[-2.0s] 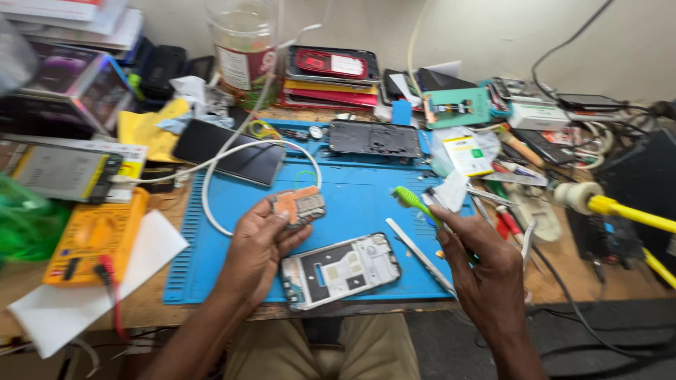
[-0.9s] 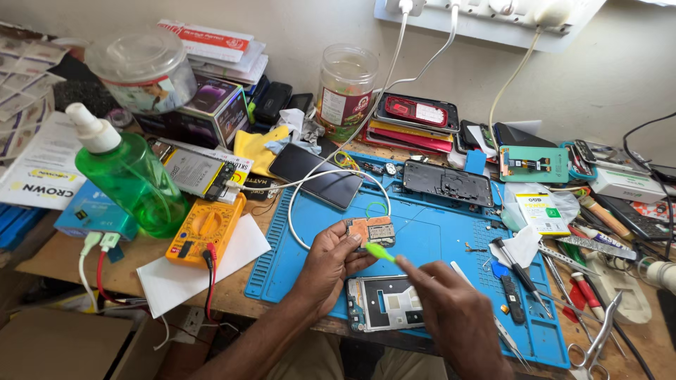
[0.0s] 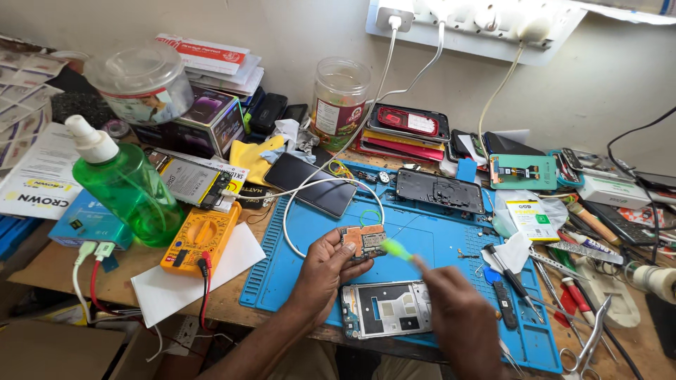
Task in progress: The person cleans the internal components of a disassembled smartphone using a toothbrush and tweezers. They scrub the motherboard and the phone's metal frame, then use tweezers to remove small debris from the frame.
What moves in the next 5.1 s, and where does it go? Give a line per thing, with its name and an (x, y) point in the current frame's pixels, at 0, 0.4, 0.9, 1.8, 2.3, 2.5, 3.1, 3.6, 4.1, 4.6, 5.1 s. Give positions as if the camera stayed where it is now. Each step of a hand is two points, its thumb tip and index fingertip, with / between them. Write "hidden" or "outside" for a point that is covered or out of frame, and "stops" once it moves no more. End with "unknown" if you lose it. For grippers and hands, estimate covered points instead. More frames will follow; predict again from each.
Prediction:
green and purple toothbrush: (408, 256) (393, 265) (376, 263) (412, 267) (390, 256) (392, 270) (398, 269) (399, 262) (404, 270) (512, 266) (549, 304)
copper-shielded phone motherboard: (363, 242) (363, 239) (361, 237) (352, 226) (359, 237) (359, 239) (360, 237) (360, 239) (362, 239) (363, 244) (358, 231)
left hand: (352, 242)/(364, 235) (348, 241)/(363, 235) (342, 238)/(358, 232) (353, 242)/(341, 228) (357, 248)/(349, 230) (357, 249)/(349, 230) (357, 247)/(351, 229) (366, 250)/(351, 228) (368, 253)/(355, 228) (352, 241)/(355, 232) (346, 233)/(351, 226)
right hand: (426, 288)/(413, 257) (427, 286)/(415, 258) (400, 294)/(384, 264) (423, 292)/(418, 262) (411, 292)/(398, 258) (408, 294)/(394, 262) (417, 294)/(402, 259) (420, 293)/(408, 261) (417, 299)/(404, 263) (526, 294)/(519, 263) (500, 339)/(502, 319)

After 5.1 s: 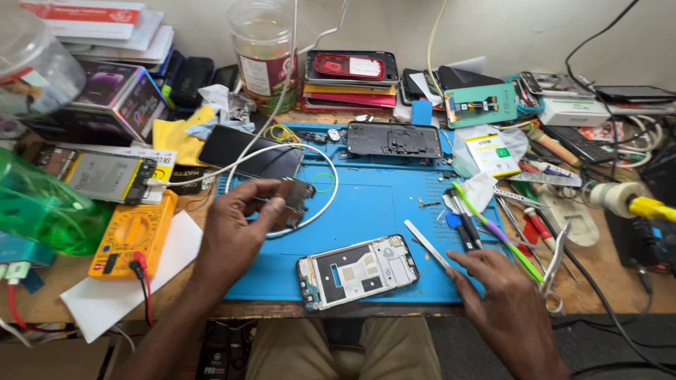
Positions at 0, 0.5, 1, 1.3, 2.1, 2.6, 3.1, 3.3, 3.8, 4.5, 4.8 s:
green and purple toothbrush: (496, 232) (469, 212) (477, 220) (495, 199) (351, 234) (418, 204) (486, 212) (482, 223) stops
copper-shielded phone motherboard: (292, 202) (312, 228) (310, 230) (310, 230) (309, 229) (287, 216) (261, 217) (265, 228) (258, 233) stops
silver metal phone frame: (357, 272) (357, 272) (357, 272) (357, 272) (357, 272) (357, 272) (357, 272) (357, 272) (361, 273) (343, 264) (343, 266)
long metal tweezers: (434, 252) (434, 252) (434, 252) (434, 252) (434, 252) (434, 252) (434, 252) (434, 252) (436, 255) (448, 232) (442, 225)
left hand: (278, 207)/(284, 198) (309, 223)/(305, 209) (307, 225)/(304, 214) (308, 225)/(305, 213) (307, 223)/(305, 210) (285, 213)/(285, 197) (266, 208)/(265, 201) (269, 218)/(268, 205) (350, 303)/(349, 244) (331, 289)/(326, 237) (332, 291)/(330, 239)
right hand: (455, 277)/(456, 257) (470, 245)/(470, 222) (482, 235)/(482, 215) (498, 218)/(494, 194) (382, 258)/(363, 228) (432, 238)/(420, 207) (481, 245)/(477, 227) (416, 288)/(417, 262) (448, 275)/(447, 246) (451, 258)/(452, 240) (428, 257)/(427, 242)

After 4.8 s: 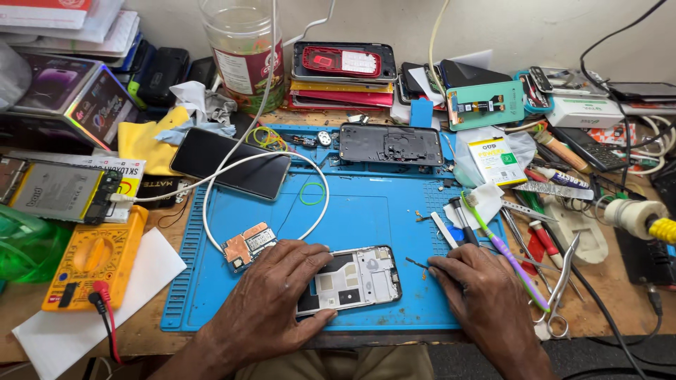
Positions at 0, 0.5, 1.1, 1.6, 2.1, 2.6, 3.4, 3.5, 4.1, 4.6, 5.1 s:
long metal tweezers: (450, 240) (451, 240) (457, 253) (452, 284) (428, 302) (430, 298) stops
right hand: (434, 275)/(432, 258) (452, 264)/(452, 253) (478, 281)/(479, 258) (419, 278)/(427, 269) (382, 279)/(381, 263) (381, 277)/(380, 260) stops

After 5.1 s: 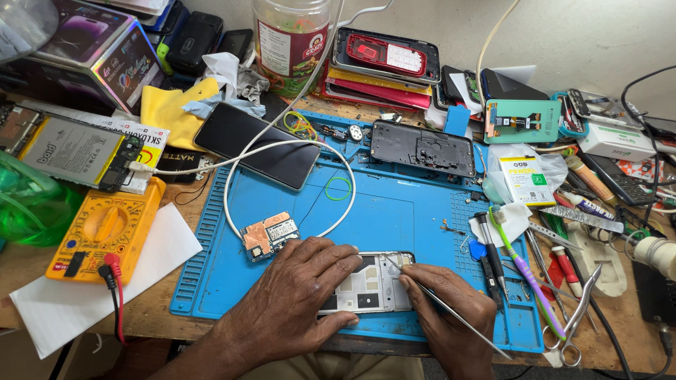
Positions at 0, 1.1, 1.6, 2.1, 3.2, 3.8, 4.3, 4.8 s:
long metal tweezers: (447, 307) (450, 308) (459, 317) (464, 313) (447, 311) stops
left hand: (353, 327)/(358, 262) (354, 329)/(359, 262) (373, 298)/(372, 277) (302, 280)/(277, 285) (328, 321)/(321, 247) stops
right hand: (406, 282)/(408, 265) (407, 283)/(407, 268) (423, 304)/(423, 287) (418, 289)/(420, 273) (406, 280)/(407, 266) stops

